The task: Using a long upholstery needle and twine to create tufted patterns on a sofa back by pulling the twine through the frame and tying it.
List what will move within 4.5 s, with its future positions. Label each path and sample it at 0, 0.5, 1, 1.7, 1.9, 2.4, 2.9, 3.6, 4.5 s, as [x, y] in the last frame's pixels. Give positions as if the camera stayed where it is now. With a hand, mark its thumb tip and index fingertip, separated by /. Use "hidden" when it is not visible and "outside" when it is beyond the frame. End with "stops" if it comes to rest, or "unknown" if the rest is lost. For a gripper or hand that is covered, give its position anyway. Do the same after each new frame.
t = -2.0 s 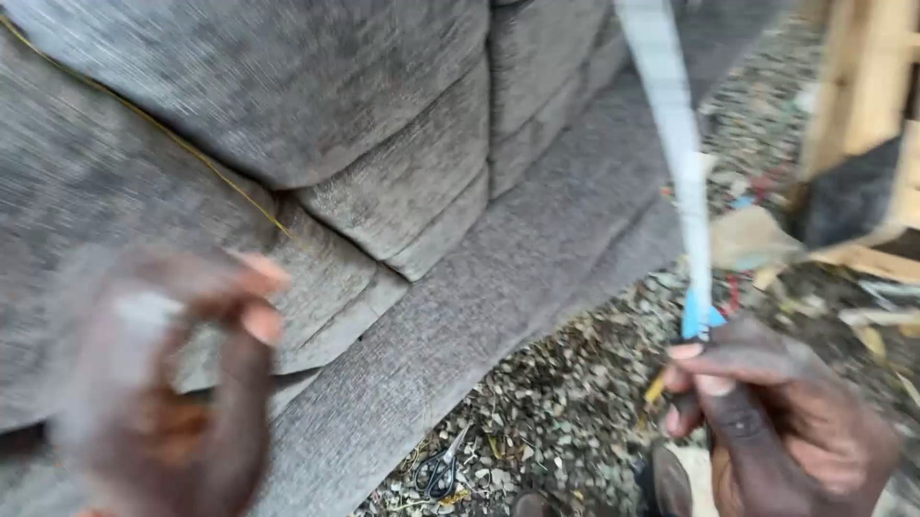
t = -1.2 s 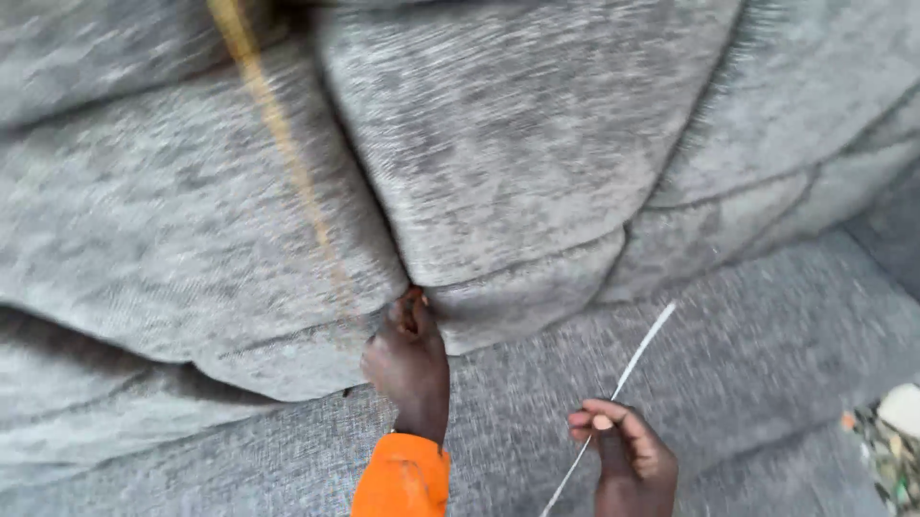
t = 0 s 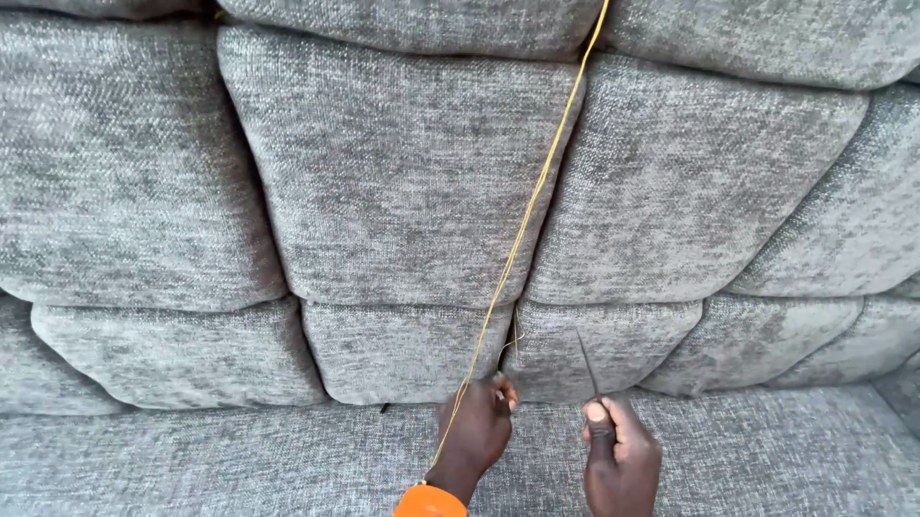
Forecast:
long metal upholstery needle: [595, 388] [589, 387] [585, 406] [614, 427] [705, 376] [695, 365] [718, 360] [628, 409] [568, 403]
yellow tufting twine: [515, 339] [512, 325] [517, 343] [489, 386] stops
left hand: [499, 403]/[513, 409] [523, 336]/[509, 356] [516, 373]/[523, 384] [492, 342]/[499, 313] [531, 301]/[474, 228] [476, 261]/[498, 228] [470, 274]/[498, 235] [488, 294]/[499, 234] [519, 268]/[498, 236]
right hand: [594, 407]/[583, 414] [588, 406]/[576, 410] [580, 409]/[566, 402] [570, 376]/[562, 328] [618, 312]/[580, 282] [612, 314]/[580, 299] [614, 305]/[581, 283] [574, 351]/[552, 326] [516, 276]/[509, 294]

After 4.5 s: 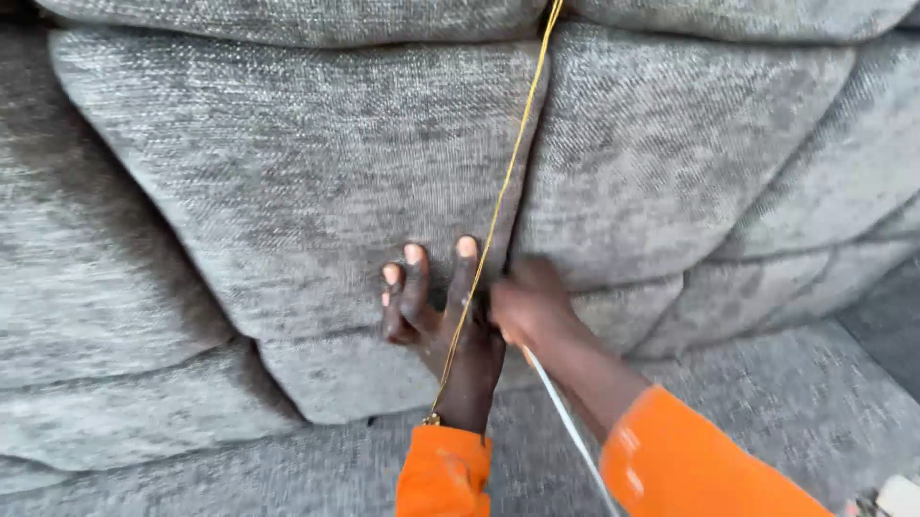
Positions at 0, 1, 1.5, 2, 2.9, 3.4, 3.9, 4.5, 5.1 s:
long metal upholstery needle: [561, 409] [528, 363] [506, 333] [497, 321] [503, 336] [507, 344] stops
yellow tufting twine: [476, 386] [476, 386] [476, 386] [476, 386] [471, 366] [482, 383] [517, 342] [517, 336] [507, 331]
left hand: [493, 276]/[467, 245] [430, 302]/[432, 319] [412, 332]/[422, 344] [410, 326]/[423, 334] [449, 349]/[450, 329] [420, 380]/[435, 369] [513, 354]/[517, 350] [517, 358]/[523, 344] [515, 359]/[518, 373]
right hand: [491, 279]/[486, 296] [489, 300]/[504, 294] [531, 372]/[508, 351] [527, 331]/[509, 345] [476, 343]/[495, 330] [502, 363]/[503, 358] [535, 388]/[530, 383] [550, 349]/[539, 356] [525, 351]/[517, 361]

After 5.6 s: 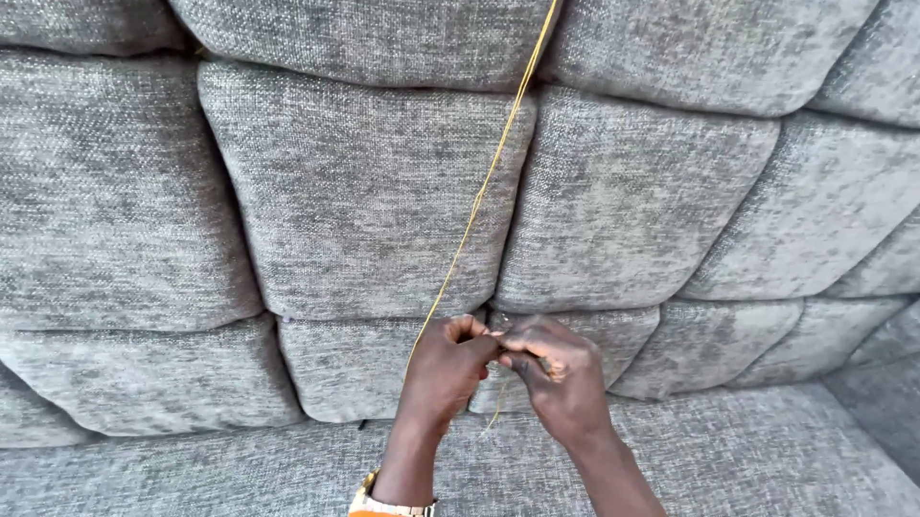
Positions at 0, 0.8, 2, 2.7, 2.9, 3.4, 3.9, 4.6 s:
long metal upholstery needle: [499, 325] [505, 312] [499, 318] [495, 314] [492, 314] [490, 306] stops
yellow tufting twine: [502, 373] [508, 316] [503, 324] [504, 324] [504, 323] [497, 326] [513, 322] [472, 352]
left hand: [497, 342]/[494, 357] [498, 333]/[499, 308] [501, 344]/[505, 322] [510, 331]/[506, 323] [511, 329]/[510, 327] [482, 333]/[490, 334] [499, 320]/[505, 333] [385, 346]/[400, 344]
right hand: [498, 356]/[494, 346] [517, 307]/[509, 315] [510, 315]/[502, 327] [505, 317]/[503, 323] [505, 317]/[503, 324] [513, 336]/[498, 312] [547, 316]/[533, 285] [495, 319]/[496, 312]

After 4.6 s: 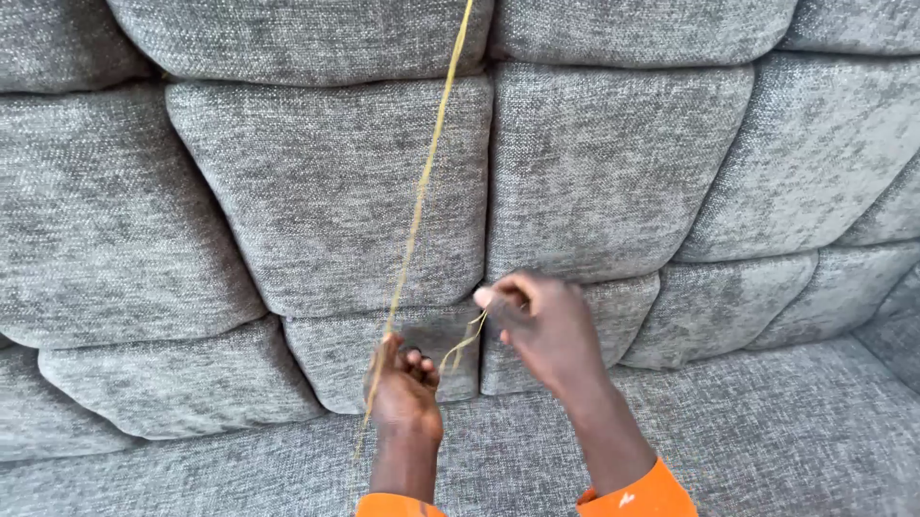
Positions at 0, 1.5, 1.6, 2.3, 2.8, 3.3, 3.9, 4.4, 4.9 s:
yellow tufting twine: [467, 336] [478, 298] [478, 298] [473, 304] [477, 292] hidden hidden hidden hidden
left hand: [386, 338]/[400, 336] [406, 318]/[412, 320] [409, 317]/[412, 321] [410, 319]/[415, 324] [419, 317]/[413, 322] [415, 311]/[415, 318] [428, 320]/[419, 322] [511, 110]/[502, 93] outside
right hand: [482, 303]/[485, 296] [482, 338]/[491, 326] [472, 325]/[480, 312] [453, 332]/[473, 321] [479, 307]/[486, 292] [477, 290]/[474, 302] [490, 326]/[481, 287] [503, 96]/[495, 110] unknown

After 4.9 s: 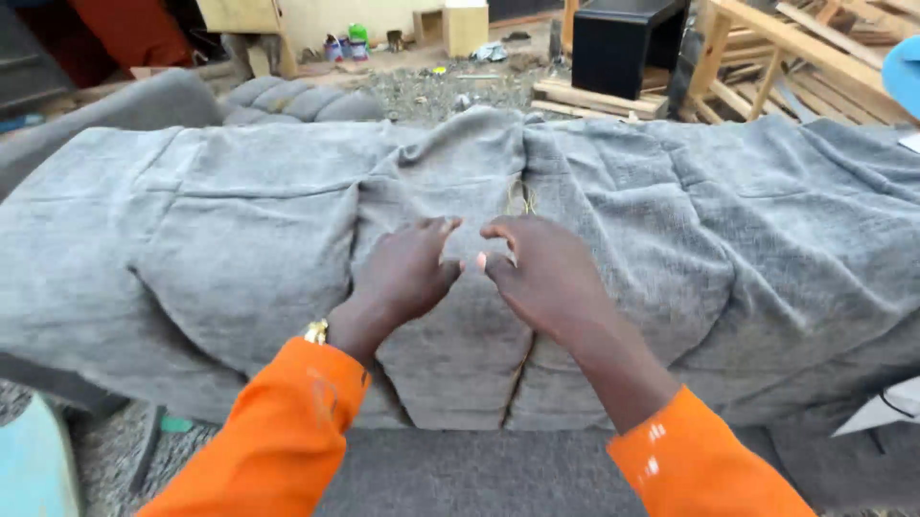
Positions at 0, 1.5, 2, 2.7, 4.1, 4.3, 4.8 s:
left hand: [457, 266]/[457, 223] [171, 175]/[188, 132] [114, 131]/[195, 127] [135, 139]/[179, 108] [415, 119]/[406, 109] [424, 128]/[419, 123] [482, 171]/[492, 172]
right hand: [489, 250]/[480, 234] [161, 128]/[207, 117] [191, 113]/[208, 136] [215, 142]/[228, 141] [244, 149]/[264, 157] [313, 124]/[323, 135] [459, 239]/[459, 248]

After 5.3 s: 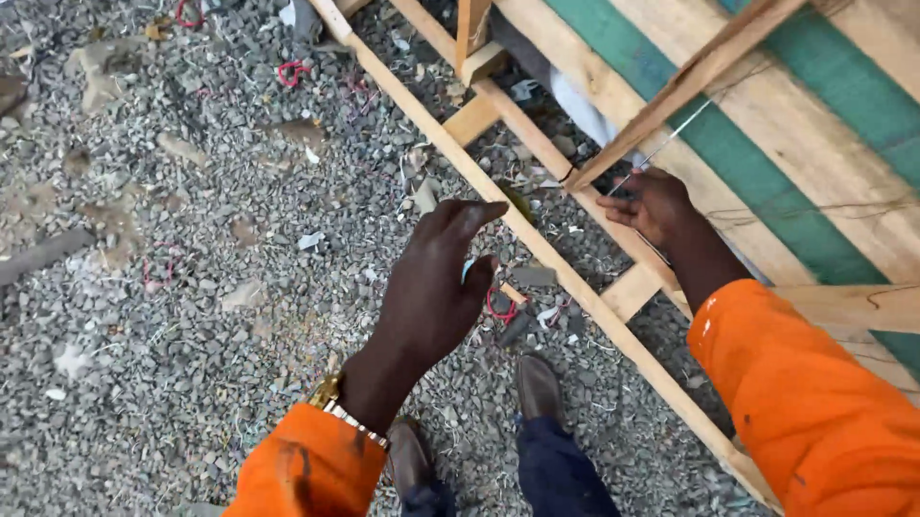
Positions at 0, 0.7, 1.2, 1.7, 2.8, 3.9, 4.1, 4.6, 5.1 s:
long metal upholstery needle: [658, 149] [541, 285] [315, 303] [504, 270] [595, 106] [614, 57] [610, 72] [642, 3] [664, 8]
yellow tufting twine: hidden hidden hidden hidden hidden hidden hidden [712, 203] [734, 203]
left hand: [486, 256]/[505, 201] [512, 215]/[529, 181] [422, 337]/[447, 307] [446, 338]/[477, 299] [518, 164]/[509, 185] [555, 121]/[568, 119] [553, 128]/[567, 127] [583, 79]/[602, 84] [600, 80]/[621, 81]
right hand: [632, 172]/[642, 168] [545, 266]/[544, 275] unknown

